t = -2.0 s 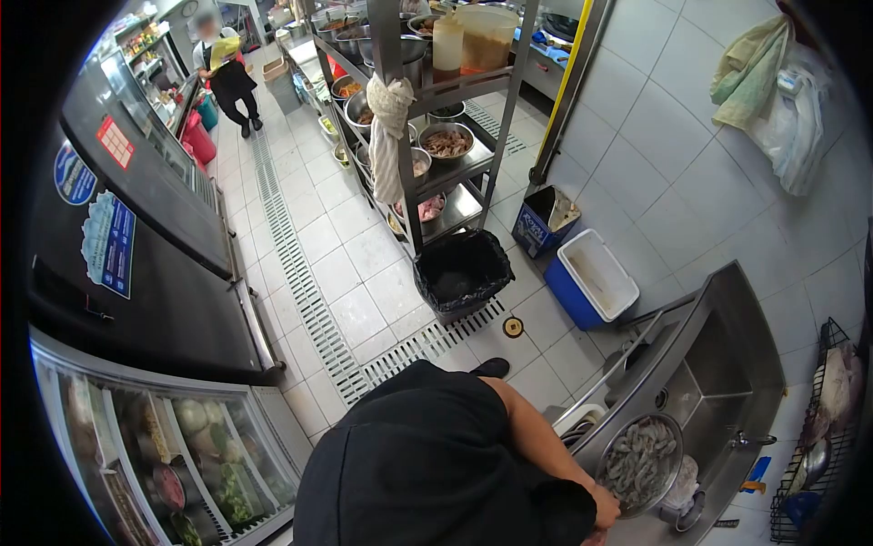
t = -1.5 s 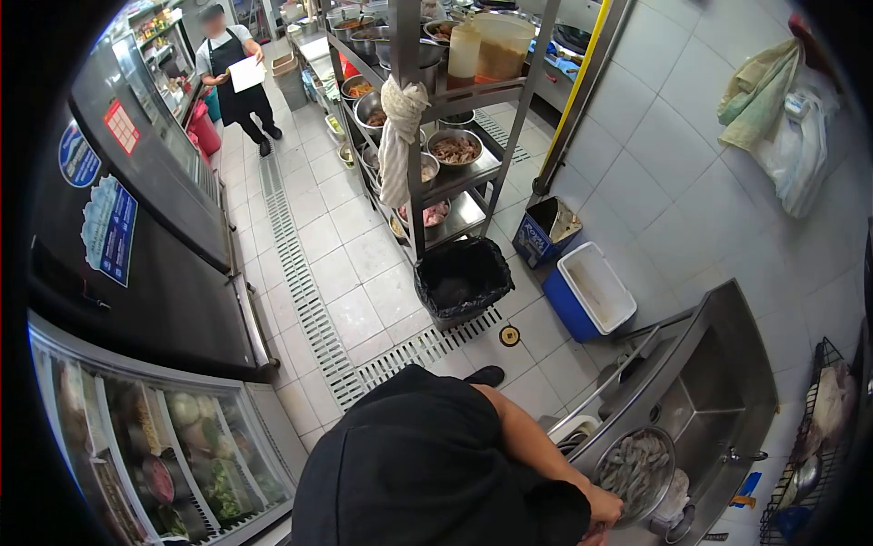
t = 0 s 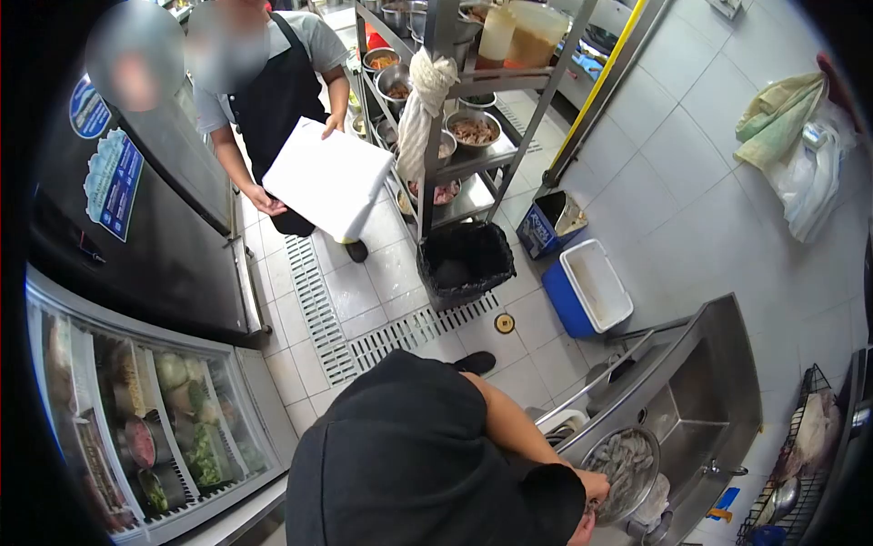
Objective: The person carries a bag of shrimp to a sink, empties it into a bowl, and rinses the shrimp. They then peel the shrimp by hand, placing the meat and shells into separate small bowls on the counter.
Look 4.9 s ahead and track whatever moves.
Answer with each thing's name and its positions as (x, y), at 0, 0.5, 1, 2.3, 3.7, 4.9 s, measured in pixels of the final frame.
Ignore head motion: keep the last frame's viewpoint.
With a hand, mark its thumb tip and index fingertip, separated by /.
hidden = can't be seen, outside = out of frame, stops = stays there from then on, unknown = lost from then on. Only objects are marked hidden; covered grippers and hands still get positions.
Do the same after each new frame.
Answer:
raw grey shrimp: hidden (585, 519) (571, 528) (567, 531) hidden (207, 326)
left hand: (581, 508)/(588, 503) (574, 517)/(580, 513) (562, 525)/(567, 521) (556, 533)/(566, 534) (401, 455)/(401, 450) (209, 318)/(205, 317)
right hand: (589, 509)/(591, 503) (586, 523)/(579, 521) (577, 528)/(569, 528) (569, 532)/(564, 530) (603, 482)/(621, 477) (587, 484)/(607, 478)

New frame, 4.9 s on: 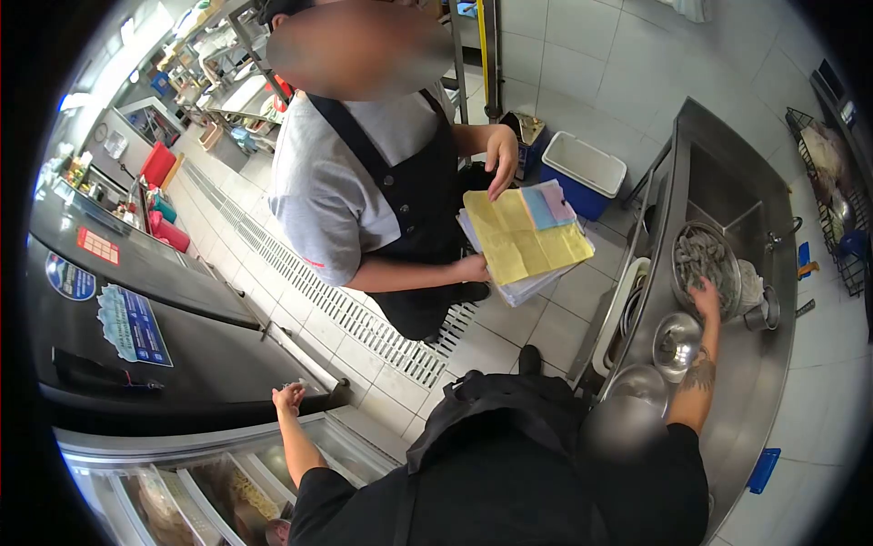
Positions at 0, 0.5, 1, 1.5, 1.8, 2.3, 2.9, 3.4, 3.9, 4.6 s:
raw grey shrimp: (295, 388) (301, 395) (303, 404) (314, 402) (329, 400) (342, 397) (399, 344) (475, 308) (477, 308) (485, 291)
left hand: (293, 378)/(288, 382) (280, 389)/(298, 389) (298, 399)/(276, 406) (307, 395)/(284, 400) (332, 394)/(325, 392) (347, 392)/(342, 392) (403, 343)/(402, 343) (475, 318)/(471, 310) (470, 319)/(470, 310) (486, 302)/(483, 283)
right hand: (690, 285)/(700, 274) (684, 281)/(694, 268) (679, 274)/(685, 263) (678, 281)/(685, 269) (675, 280)/(683, 269) (674, 283)/(681, 272) (605, 269)/(604, 260) (477, 300)/(475, 299) (480, 301)/(476, 301) (497, 292)/(494, 291)

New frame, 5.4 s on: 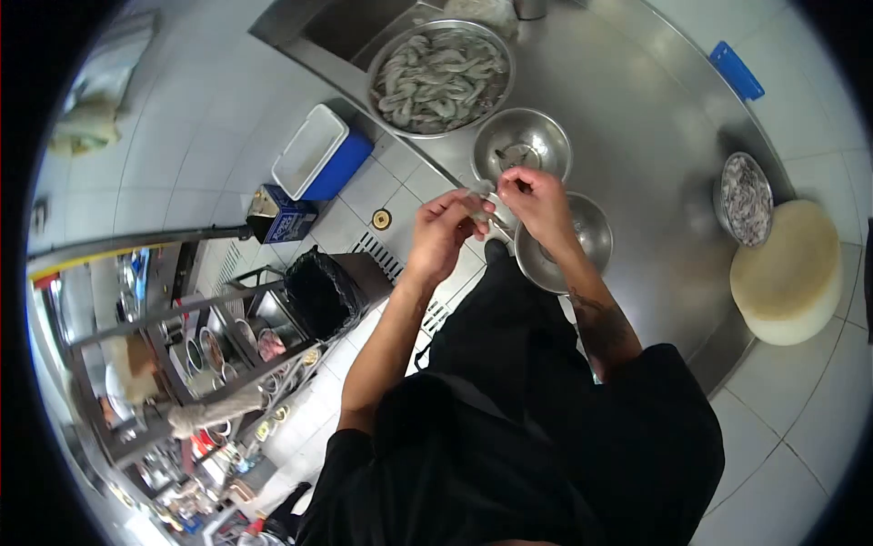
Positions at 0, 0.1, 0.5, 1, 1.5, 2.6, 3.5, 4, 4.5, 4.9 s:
raw grey shrimp: (482, 199) (474, 173) (514, 126) (503, 124) (489, 126) (513, 124) (520, 119) (522, 104) (495, 116) (497, 107)
left hand: (467, 199)/(482, 198) (466, 173)/(481, 173) (511, 131)/(516, 129) (497, 125)/(510, 124) (486, 114)/(502, 120) (507, 120)/(520, 119) (504, 114)/(515, 104) (500, 100)/(511, 93) (493, 116)/(502, 112) (495, 104)/(502, 101)
right hand: (502, 185)/(499, 185) (513, 166)/(510, 166) (529, 133)/(530, 128) (507, 131)/(514, 133) (520, 154)/(522, 159) (520, 130)/(522, 126) (523, 118)/(524, 117) (518, 111)/(508, 114) (508, 128)/(510, 137) (512, 132)/(503, 135)

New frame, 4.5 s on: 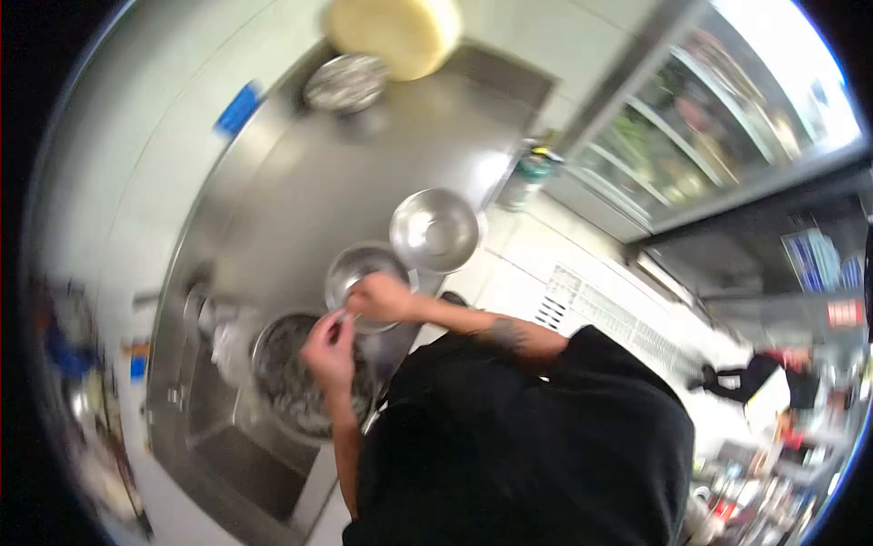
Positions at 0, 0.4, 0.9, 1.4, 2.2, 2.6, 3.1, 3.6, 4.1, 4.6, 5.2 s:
raw grey shrimp: (345, 314) (337, 313) (340, 319) (326, 338) (339, 332) (327, 340) (328, 328) (323, 336) (314, 350) (324, 338) (340, 310)
left hand: (346, 315)/(340, 308) (335, 315)/(331, 309) (340, 331)/(329, 322) (326, 337)/(329, 331) (337, 343)/(332, 338) (329, 348)/(323, 344) (335, 350)/(327, 345) (318, 349)/(316, 344) (307, 359)/(309, 353) (314, 342)/(309, 331) (319, 321)/(317, 312)
right hand: (353, 301)/(360, 299) (356, 296)/(361, 304) (343, 313)/(350, 316) (356, 298)/(361, 298) (341, 318)/(343, 321) (337, 322)/(343, 325) (335, 327)/(339, 330) (337, 330)/(341, 323) (343, 296)/(347, 290) (337, 306)/(331, 296) (349, 291)/(350, 288)

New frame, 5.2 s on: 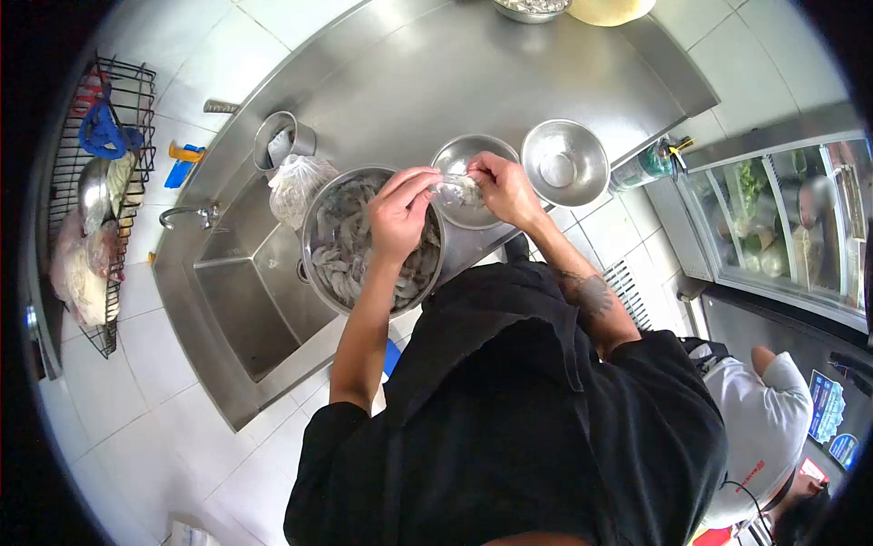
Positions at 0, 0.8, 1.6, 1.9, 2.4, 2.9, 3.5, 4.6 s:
raw grey shrimp: (456, 183) (454, 189) (448, 190) (448, 196) (421, 185) (442, 191) stops
left hand: (432, 182)/(438, 171) (432, 196)/(440, 188) (435, 204)/(443, 194) (430, 204)/(433, 196) (400, 194)/(395, 186) (430, 192)/(431, 182) (426, 198)/(424, 193) (424, 195)/(424, 189)
right hand: (470, 170)/(472, 169) (469, 171)/(465, 166) (458, 186)/(458, 180) (462, 180)/(461, 176) (486, 164)/(483, 161) (456, 189)/(455, 180) (469, 169)/(468, 169) (459, 184)/(460, 176)

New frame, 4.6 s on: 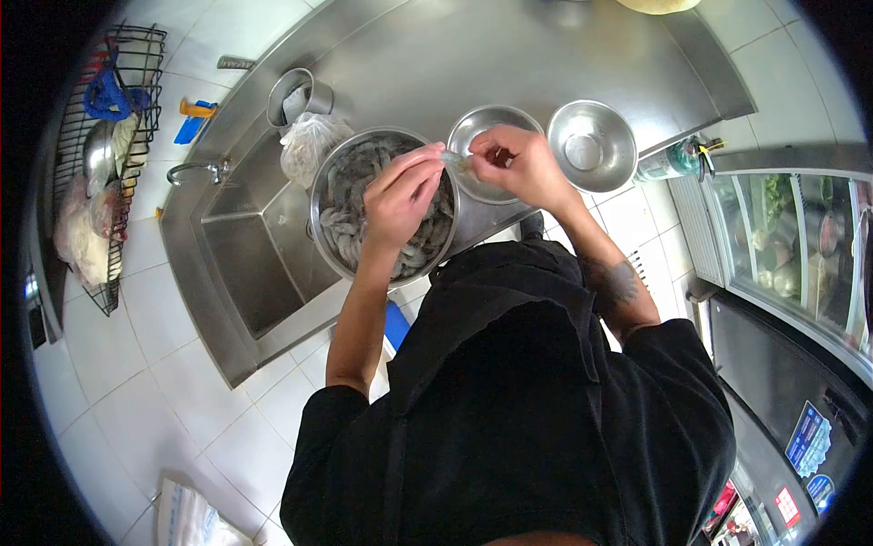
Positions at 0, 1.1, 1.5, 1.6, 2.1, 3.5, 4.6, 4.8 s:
raw grey shrimp: (457, 161) (425, 132) (446, 145) (446, 148) (443, 149) (593, 150) stops
left hand: (440, 165)/(441, 159) (405, 148)/(398, 139) (426, 149)/(424, 139) (434, 150)/(431, 141) (435, 150)/(431, 143) (384, 225)/(374, 214) (347, 206)/(353, 198) (343, 202)/(344, 193)
right hand: (479, 157)/(481, 149) (505, 132)/(506, 125) (472, 149)/(470, 127) (469, 152)/(471, 135) (492, 148)/(502, 155) (392, 202)/(390, 194) (360, 224)/(357, 208) (352, 217)/(350, 210)

